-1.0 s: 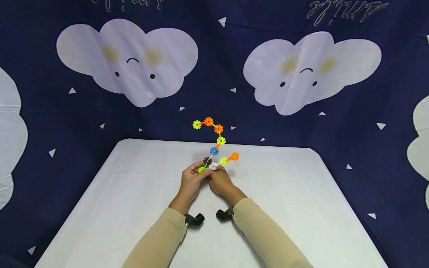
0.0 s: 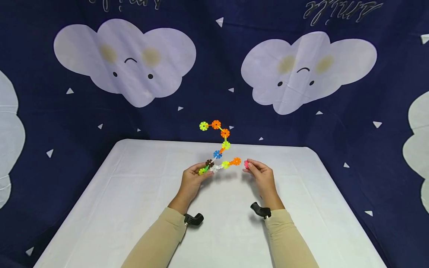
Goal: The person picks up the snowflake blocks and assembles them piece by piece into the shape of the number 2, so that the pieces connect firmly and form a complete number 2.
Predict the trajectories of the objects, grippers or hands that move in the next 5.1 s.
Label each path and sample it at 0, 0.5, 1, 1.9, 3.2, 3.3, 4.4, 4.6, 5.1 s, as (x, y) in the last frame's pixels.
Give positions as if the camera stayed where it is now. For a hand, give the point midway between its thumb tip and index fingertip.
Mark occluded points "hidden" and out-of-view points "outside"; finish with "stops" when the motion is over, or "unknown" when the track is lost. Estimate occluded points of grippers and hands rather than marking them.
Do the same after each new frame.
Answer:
multicolored snowflake block number 2 assembly: (218, 154) (220, 157) (222, 158) (223, 164) stops
pink snowflake block: (247, 165) (246, 166) (246, 166) (246, 172) (244, 176) (244, 175) stops
right hand: (248, 163) (246, 165) (246, 165) (246, 173) (243, 177) (243, 176) stops

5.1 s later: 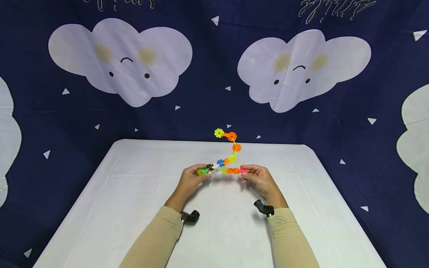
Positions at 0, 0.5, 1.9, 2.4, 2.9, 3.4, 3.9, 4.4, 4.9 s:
multicolored snowflake block number 2 assembly: (221, 163) (221, 164) (221, 166) (219, 171) (218, 178) (217, 178) (212, 175) stops
pink snowflake block: (243, 171) (244, 172) (242, 176) (240, 183) (239, 187) stops
left hand: (210, 172) (210, 172) (210, 175) (208, 179) (207, 188) (214, 177) (211, 177) (208, 176) (200, 188)
right hand: (243, 172) (243, 172) (241, 177) (238, 185) (238, 188) stops

